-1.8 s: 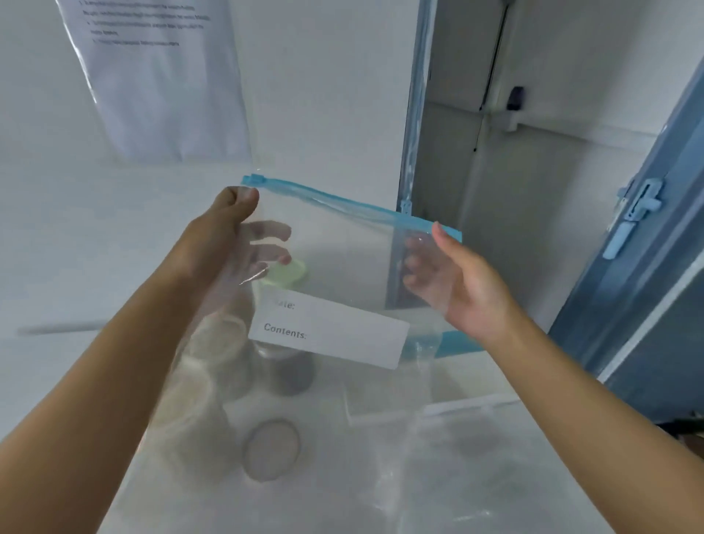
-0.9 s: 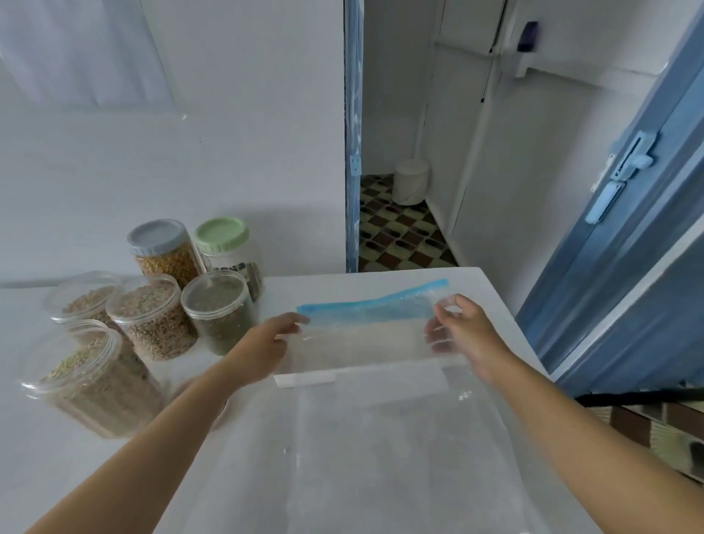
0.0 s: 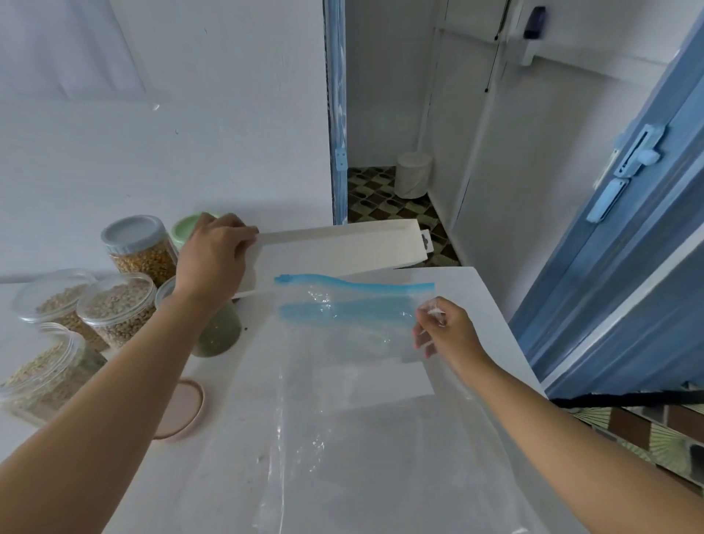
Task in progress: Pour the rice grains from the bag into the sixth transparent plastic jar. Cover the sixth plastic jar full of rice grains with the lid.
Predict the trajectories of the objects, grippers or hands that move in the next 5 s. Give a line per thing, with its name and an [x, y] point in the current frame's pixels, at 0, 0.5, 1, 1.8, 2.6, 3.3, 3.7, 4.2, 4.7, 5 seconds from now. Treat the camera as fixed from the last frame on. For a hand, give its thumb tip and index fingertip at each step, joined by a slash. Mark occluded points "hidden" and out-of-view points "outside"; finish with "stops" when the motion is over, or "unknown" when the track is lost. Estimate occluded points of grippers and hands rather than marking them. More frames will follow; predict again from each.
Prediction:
clear zip bag with blue seal: [380, 407] [373, 411] [372, 422] stops
long white cardboard box: [330, 253] [341, 292] [348, 318] stops
pink jar lid: [176, 408] [176, 408] [176, 408] hidden [164, 412] [129, 347] [3, 330] [29, 358] [34, 353] [25, 355]
clear plastic jar of rice: [49, 380] [49, 380] [49, 380] [49, 380] [49, 380] [47, 393] [50, 399] [66, 401] [60, 401] [60, 400]
left hand: [242, 235]/[249, 231] [262, 276]/[268, 271] [257, 320]/[271, 322] [264, 321]/[270, 321] [41, 358]/[5, 309] [59, 395]/[41, 330] [56, 395]/[48, 326] [71, 401]/[66, 339] stops
right hand: [418, 311]/[418, 318] [409, 313]/[412, 325] [426, 345]/[428, 332] [360, 344]/[359, 344] [149, 433]/[155, 391] [67, 376]/[81, 325] outside/[6, 323] outside outside/[28, 333] outside

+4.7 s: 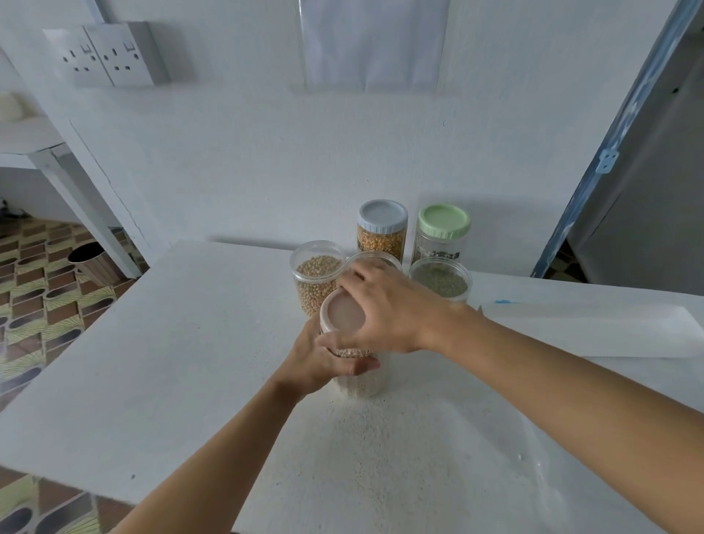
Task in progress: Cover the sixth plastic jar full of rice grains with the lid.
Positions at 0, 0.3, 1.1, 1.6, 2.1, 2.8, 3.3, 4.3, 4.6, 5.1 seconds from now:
pink jar lid: [350, 312] [353, 312] [351, 315] [352, 312] [351, 316] [321, 141] [321, 152] [328, 211] stops
clear plastic jar of rice: [356, 357] [358, 356] [357, 363] [354, 354] [350, 357] [320, 196] [321, 188] [329, 237] stops
left hand: [373, 358]/[364, 301] [374, 358]/[365, 300] [366, 364]/[363, 318] [363, 382]/[347, 318] [354, 379]/[355, 314] [261, 129]/[309, 158] [296, 149]/[314, 171] [303, 204]/[319, 220] [305, 197]/[319, 217] [312, 202]/[326, 219]
right hand: [322, 334]/[347, 293] [332, 330]/[328, 293] [324, 340]/[325, 298] [333, 343]/[330, 287] [329, 359]/[331, 283] [288, 167]/[317, 109] [296, 172]/[321, 134] [424, 205]/[436, 195] [444, 220]/[460, 208] [441, 218]/[455, 204]

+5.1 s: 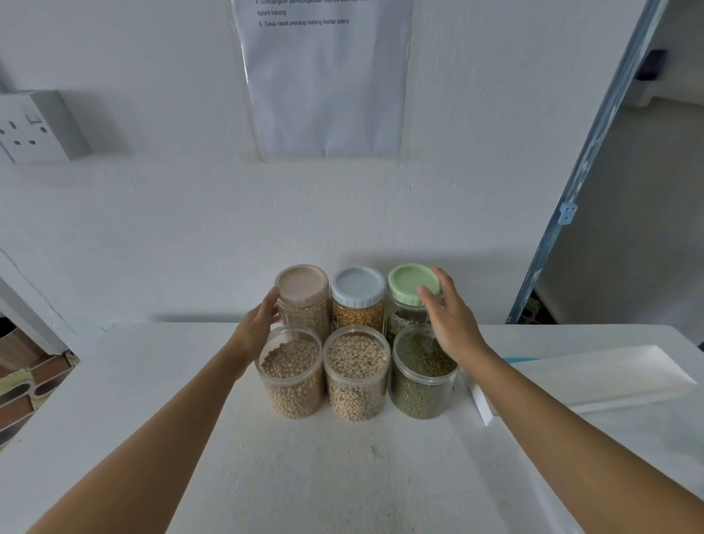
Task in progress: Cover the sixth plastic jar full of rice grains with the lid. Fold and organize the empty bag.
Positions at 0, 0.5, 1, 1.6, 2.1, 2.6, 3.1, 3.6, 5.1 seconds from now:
clear zip bag with blue seal: [632, 457] [632, 457] [632, 457] [633, 522] outside outside outside outside outside
left hand: [278, 281]/[294, 292] [302, 355]/[313, 359] [564, 487]/[570, 496] outside [625, 523]/[656, 511] outside outside outside/[591, 519] outside/[643, 526]
right hand: [422, 285]/[432, 266] [463, 363]/[462, 371] [682, 462]/[688, 478] outside outside outside outside outside outside

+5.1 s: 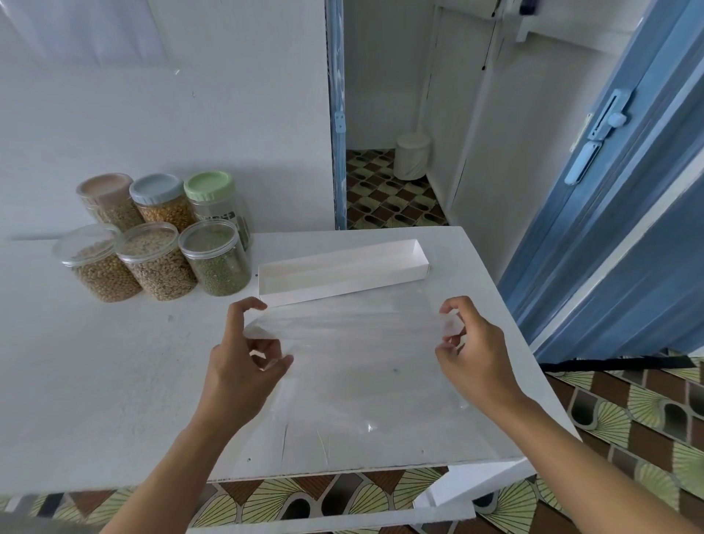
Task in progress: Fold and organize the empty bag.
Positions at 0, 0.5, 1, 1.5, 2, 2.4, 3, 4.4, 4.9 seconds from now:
clear zip bag with blue seal: [357, 347] [359, 349] [363, 352] [364, 357] [358, 349] [355, 344] [357, 350] [181, 388] [165, 375]
long white cardboard box: [343, 272] [343, 272] [343, 272] [343, 272] [348, 267] [338, 211] [341, 235] [337, 240] [337, 240]
left hand: [287, 358]/[265, 312] [285, 353]/[260, 312] [285, 349]/[284, 339] [291, 381]/[295, 377] [327, 298]/[325, 260] [321, 240]/[318, 218] [327, 258]/[330, 248] [157, 356]/[169, 338] [161, 379]/[173, 347]
right hand: [432, 345]/[441, 311] [448, 338]/[433, 316] [440, 339]/[429, 332] [417, 323]/[407, 357] [371, 330]/[377, 301] [374, 304]/[386, 305] [384, 291]/[386, 271] [240, 322]/[243, 303] [195, 422]/[205, 367]

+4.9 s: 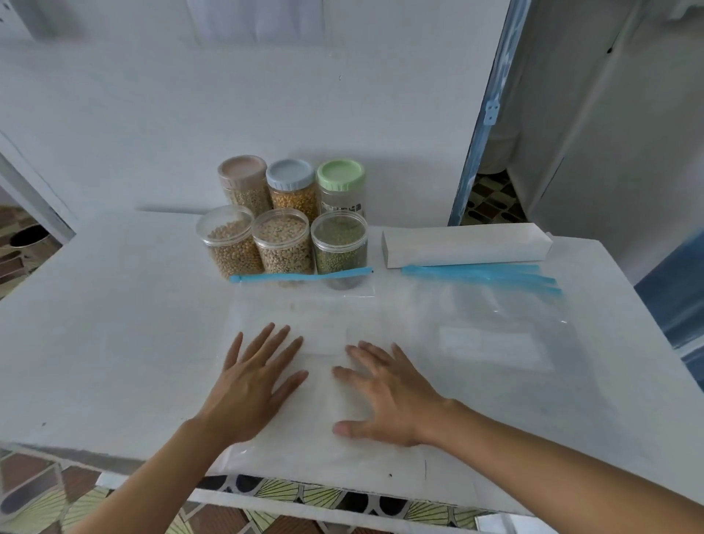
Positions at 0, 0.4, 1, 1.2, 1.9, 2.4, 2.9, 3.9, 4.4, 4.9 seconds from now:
clear zip bag with blue seal: [500, 363] [500, 363] [500, 363] [500, 363] [506, 367] [501, 371] [480, 375] [306, 386] [291, 373] [303, 361]
left hand: [301, 373]/[302, 339] [305, 389]/[308, 345] [474, 446]/[473, 421] [464, 401]/[463, 402] [400, 339]/[414, 349] [425, 358]/[414, 381] [395, 401]/[408, 345] [250, 305]/[256, 311] [252, 329]/[240, 324] [293, 351]/[279, 316]
right hand: [336, 425]/[335, 365] [369, 367]/[368, 353] [514, 441]/[499, 401] [554, 409]/[540, 395] [594, 374]/[595, 383] [557, 345]/[558, 364] [520, 334]/[534, 287] [364, 304]/[377, 289] [361, 334]/[359, 315] [327, 372]/[331, 329]

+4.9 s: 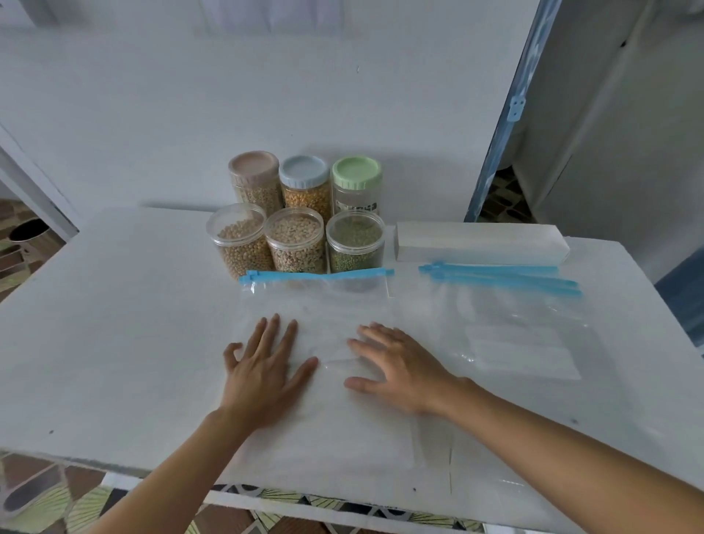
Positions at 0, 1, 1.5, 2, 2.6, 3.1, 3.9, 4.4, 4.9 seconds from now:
clear zip bag with blue seal: [526, 369] [526, 369] [539, 379] [539, 381] [554, 390] [537, 383] [546, 396] [323, 385] [316, 379]
left hand: [310, 358]/[293, 319] [503, 385]/[484, 387] [496, 379]/[483, 371] [478, 392]/[490, 376] [515, 450]/[481, 433] [461, 359]/[447, 330] [443, 326]/[458, 298] [261, 352]/[266, 319] [355, 368]/[363, 359]
right hand: [346, 380]/[348, 334] [596, 441]/[598, 433] [630, 401]/[625, 412] [664, 426]/[671, 429] [639, 481]/[656, 473] [615, 368]/[630, 356] [590, 326]/[576, 292] [386, 342]/[405, 297] [415, 326]/[417, 320]

